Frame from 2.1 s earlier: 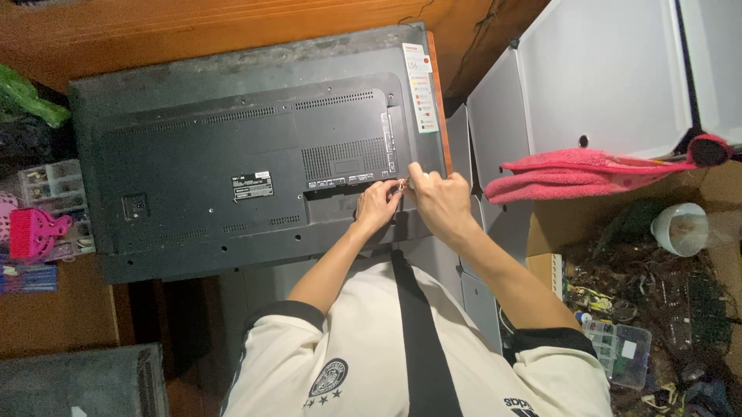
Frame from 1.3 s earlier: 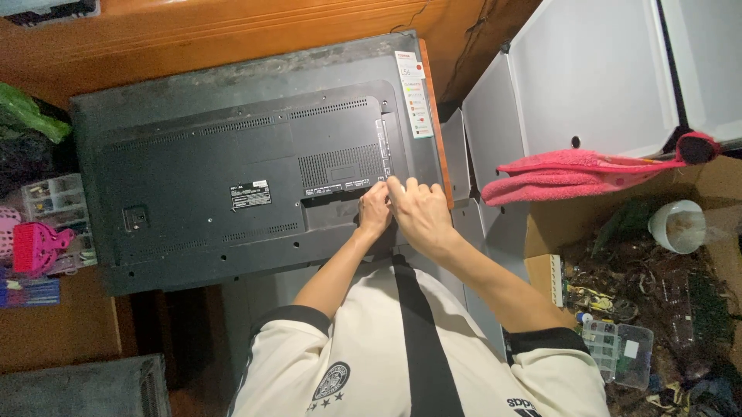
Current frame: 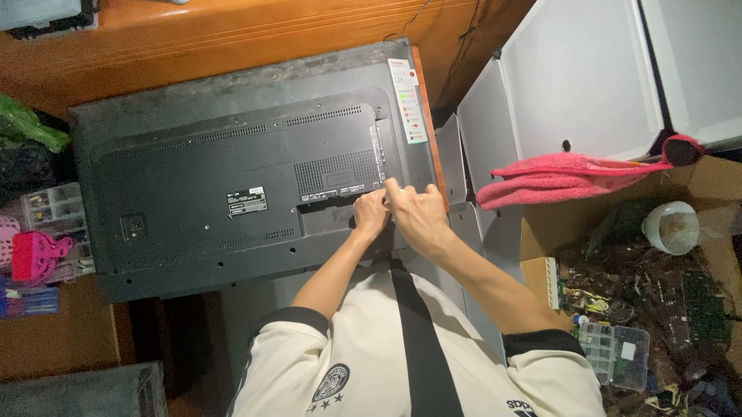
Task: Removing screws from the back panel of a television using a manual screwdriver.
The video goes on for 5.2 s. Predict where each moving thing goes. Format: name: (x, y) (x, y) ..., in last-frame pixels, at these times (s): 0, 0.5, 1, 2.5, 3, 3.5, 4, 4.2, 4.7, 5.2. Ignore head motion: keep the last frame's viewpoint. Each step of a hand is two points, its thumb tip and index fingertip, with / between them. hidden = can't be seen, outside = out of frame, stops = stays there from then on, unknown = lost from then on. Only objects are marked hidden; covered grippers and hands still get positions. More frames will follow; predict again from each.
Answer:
red and white handled screwdriver: (390, 196) (393, 193) (392, 196) (394, 191) (391, 194) (393, 192) (393, 192) (400, 184) (391, 192) (392, 187)

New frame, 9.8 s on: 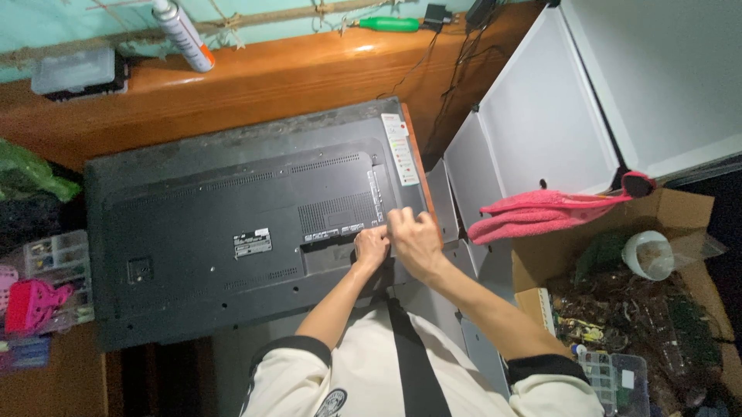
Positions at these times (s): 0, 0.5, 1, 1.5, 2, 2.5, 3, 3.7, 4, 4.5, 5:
left hand: (384, 235)/(385, 242) (384, 235)/(386, 237) (386, 233)/(386, 237) (389, 233)/(390, 236) stops
right hand: (388, 232)/(393, 222) (387, 234)/(390, 216) (385, 232)/(395, 219) (389, 231)/(393, 220) (403, 236)/(391, 231) (396, 234)/(399, 230) (394, 249)/(392, 236) (394, 235)/(392, 221) (397, 237)/(389, 232) (405, 238)/(395, 228) (392, 241)/(397, 230)

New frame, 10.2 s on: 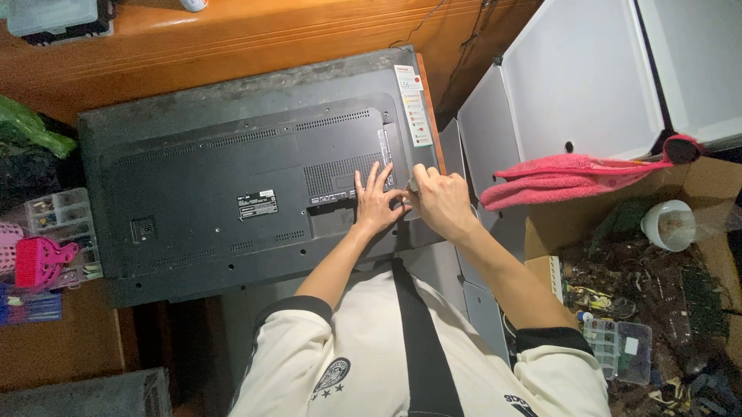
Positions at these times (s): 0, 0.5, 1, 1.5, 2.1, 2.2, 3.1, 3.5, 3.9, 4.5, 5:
red and white handled screwdriver: (414, 185) (454, 184) (443, 193) (437, 198) (430, 202) (426, 200) (404, 198) (406, 195) (407, 196) (407, 189) (408, 188)
left hand: (411, 206)/(403, 194) (401, 197)/(401, 194) (404, 196)/(402, 183) (387, 197)/(394, 174) (388, 198)/(394, 175) (392, 197)/(396, 176) (404, 202)/(403, 191) (400, 203)/(402, 192) (401, 200)/(403, 195) (403, 197)/(404, 190) (399, 199)/(400, 189)
right hand: (409, 196)/(420, 183) (454, 187)/(474, 181) (444, 197)/(462, 189) (439, 205)/(456, 194) (434, 215)/(438, 198) (430, 213)/(431, 196) (398, 201)/(409, 196) (404, 198)/(409, 188) (406, 201)/(413, 187) (406, 195)/(405, 184) (402, 199)/(406, 180)

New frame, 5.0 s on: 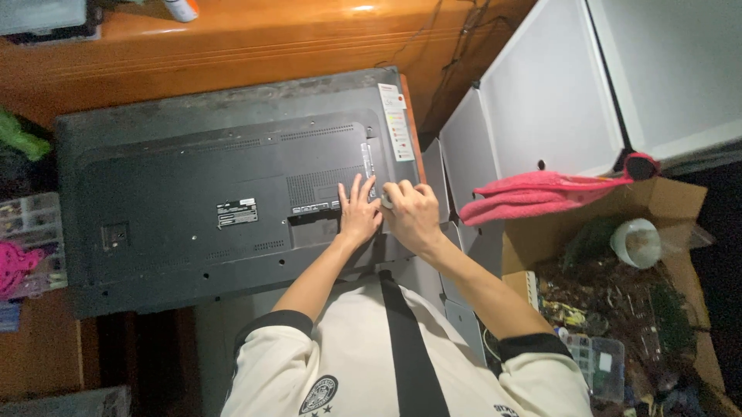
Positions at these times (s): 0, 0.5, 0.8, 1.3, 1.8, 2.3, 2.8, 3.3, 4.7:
red and white handled screwdriver: (387, 200) (401, 206) (386, 223) (347, 254) (288, 266) (285, 272) (279, 274) (246, 282) (250, 282)
small metal screw: hidden hidden (220, 228) (220, 228) (220, 228) (220, 228) (226, 224) (206, 234) (224, 241)
left hand: (380, 213)/(381, 203) (386, 226)/(384, 212) (381, 224)/(374, 223) (332, 256)/(315, 264) (264, 256)/(254, 241) (226, 236)/(218, 227) (227, 227)/(223, 226) (195, 227)/(201, 229) (218, 235)/(223, 237)
right hand: (382, 211)/(385, 192) (397, 215)/(400, 196) (380, 227)/(385, 213) (363, 248)/(377, 243) (294, 281)/(314, 277) (290, 288)/(301, 291) (282, 289)/(293, 294) (251, 302)/(261, 287) (251, 301)/(267, 290)

